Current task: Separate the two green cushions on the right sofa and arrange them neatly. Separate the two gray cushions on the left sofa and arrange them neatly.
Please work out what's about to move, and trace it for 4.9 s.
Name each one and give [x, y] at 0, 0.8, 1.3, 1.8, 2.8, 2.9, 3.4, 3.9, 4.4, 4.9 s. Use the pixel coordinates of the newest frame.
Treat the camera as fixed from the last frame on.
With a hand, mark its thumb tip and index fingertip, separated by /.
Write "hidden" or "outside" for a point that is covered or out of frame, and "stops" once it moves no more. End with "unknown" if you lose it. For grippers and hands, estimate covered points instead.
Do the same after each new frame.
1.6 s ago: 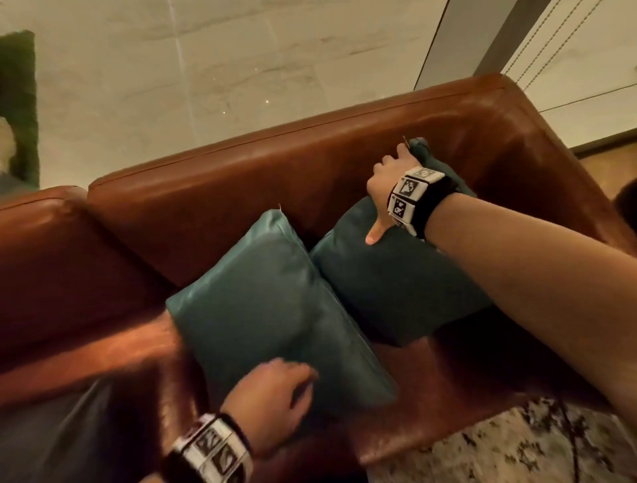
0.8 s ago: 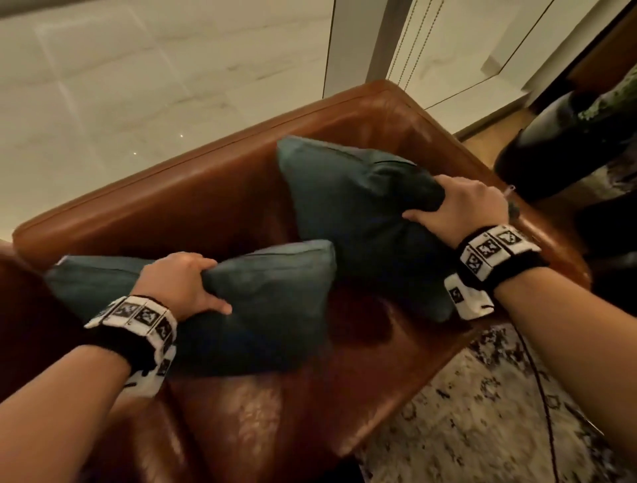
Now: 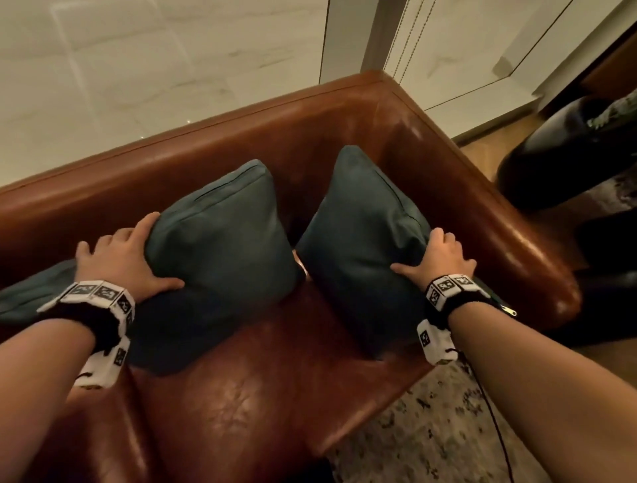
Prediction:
green cushion: [189, 271] [174, 307] [174, 307] [174, 307] [174, 307] [174, 307] [174, 307] [174, 307] hidden hidden

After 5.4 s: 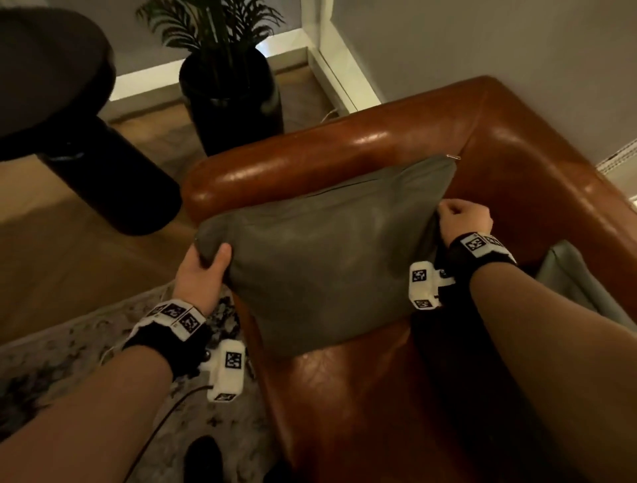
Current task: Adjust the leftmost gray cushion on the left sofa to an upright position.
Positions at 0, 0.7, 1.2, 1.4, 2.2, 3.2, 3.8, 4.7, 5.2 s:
left hand: [229, 243]/[218, 232] [318, 253]/[303, 211] [310, 235]/[291, 197] [284, 236]/[275, 206] [295, 261]/[285, 221] [325, 257]/[324, 220] [265, 249]/[251, 216] [310, 273]/[300, 233] [345, 336]/[366, 309]
right hand: [442, 203]/[438, 202] [341, 230]/[340, 196] [353, 216]/[350, 185] [343, 222]/[335, 195] [353, 240]/[355, 206] [419, 251]/[431, 247] [407, 213]/[423, 184] [396, 294]/[421, 284] [369, 233]/[367, 202]

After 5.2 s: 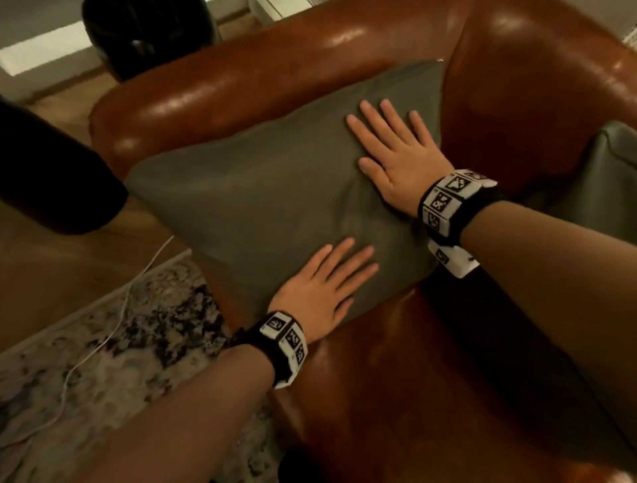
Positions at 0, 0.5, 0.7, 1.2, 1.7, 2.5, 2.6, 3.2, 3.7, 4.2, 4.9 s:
gray cushion: [304, 199] [299, 207] [305, 211] [299, 212] [306, 206] [309, 208] [306, 211] [303, 205] [308, 199] [308, 208] [309, 208]
left hand: [350, 297]/[371, 258] [323, 285]/[324, 238] [265, 249]/[241, 207] [267, 210]/[252, 162] [270, 173]/[256, 134] [143, 209]/[129, 195] [158, 211]/[174, 221] [128, 188]/[140, 199] [225, 151]/[203, 135] [208, 145]/[209, 160] [202, 151]/[196, 167]
right hand: [362, 160]/[354, 120] [322, 170]/[314, 123] [354, 163]/[355, 120] [315, 177]/[310, 132] [303, 172]/[294, 131] [444, 98]/[428, 102] [429, 94]/[421, 100] [439, 71]/[440, 84] [258, 124]/[244, 103] [240, 133]/[235, 130] [311, 99]/[316, 101]

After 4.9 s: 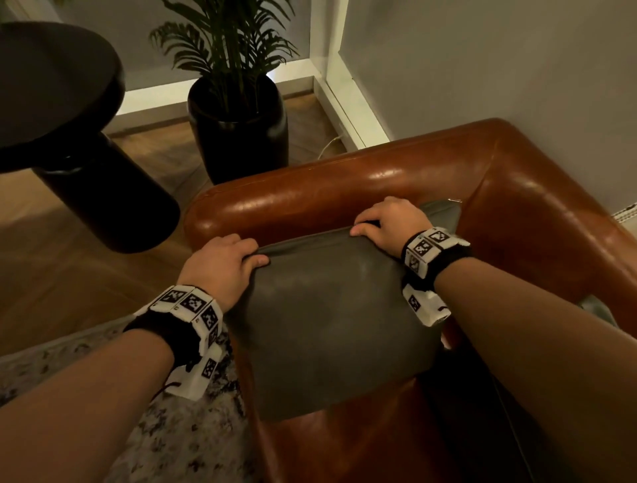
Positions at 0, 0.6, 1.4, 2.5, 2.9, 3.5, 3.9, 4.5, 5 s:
gray cushion: [333, 309] [330, 306] [326, 305] [323, 303] [326, 300] [325, 295] [322, 295] [320, 289] [321, 296]
left hand: [263, 254]/[255, 261] [227, 266]/[215, 278] [200, 285]/[213, 280] [229, 325]/[219, 321] [228, 345]/[232, 335] [245, 362]/[239, 351] [240, 363]/[238, 358] [256, 402]/[251, 396] [271, 439]/[265, 446]
right hand: [351, 225]/[354, 221] [421, 214]/[421, 212] [448, 220]/[454, 222] [437, 265]/[439, 270] [451, 282]/[443, 286] [443, 314]/[439, 314] [446, 317]/[442, 321] [438, 326]/[437, 329] [457, 293]/[462, 288]

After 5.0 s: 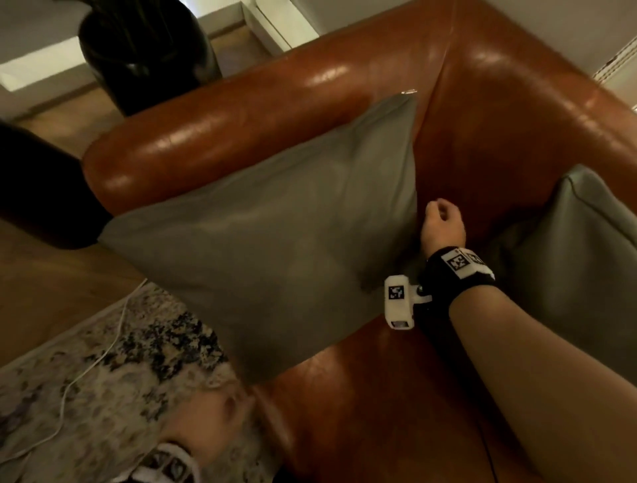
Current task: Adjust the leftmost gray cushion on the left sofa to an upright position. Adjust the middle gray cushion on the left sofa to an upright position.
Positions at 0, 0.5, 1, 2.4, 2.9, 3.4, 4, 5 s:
gray cushion: [579, 269] [579, 269] [579, 269] outside outside outside outside [627, 398]
gray cushion: [284, 239] [287, 244] [384, 186] stops
left hand: [257, 397]/[252, 405] [229, 234]/[208, 190] [194, 239]/[168, 191] outside [530, 234]/[477, 247] outside [533, 269]/[483, 262] [627, 216]/[619, 222]
right hand: [431, 202]/[437, 198] [325, 183]/[323, 139] [430, 160]/[450, 129] outside outside outside unknown

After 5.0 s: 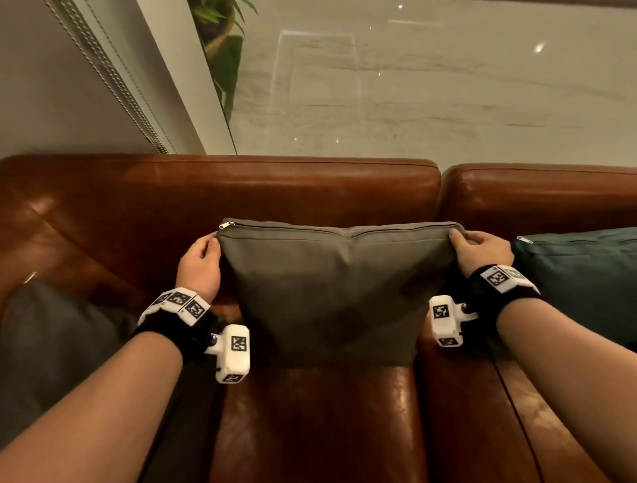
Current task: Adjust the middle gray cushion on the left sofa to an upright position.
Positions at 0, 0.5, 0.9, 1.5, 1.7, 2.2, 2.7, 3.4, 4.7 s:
left hand: [216, 235]/[225, 233] [243, 205]/[231, 191] [303, 237]/[291, 236] [269, 249]/[258, 238] [245, 238]/[237, 241] [232, 241]/[234, 237] [227, 257]/[222, 250] [217, 243]/[217, 241] [227, 285]/[226, 280]
right hand: [450, 229]/[457, 235] [407, 226]/[418, 199] [331, 245]/[344, 232] [381, 242]/[381, 231] [395, 236]/[399, 234] [416, 235]/[417, 233] [446, 250]/[446, 239] [456, 234]/[448, 240] [419, 276]/[423, 276]

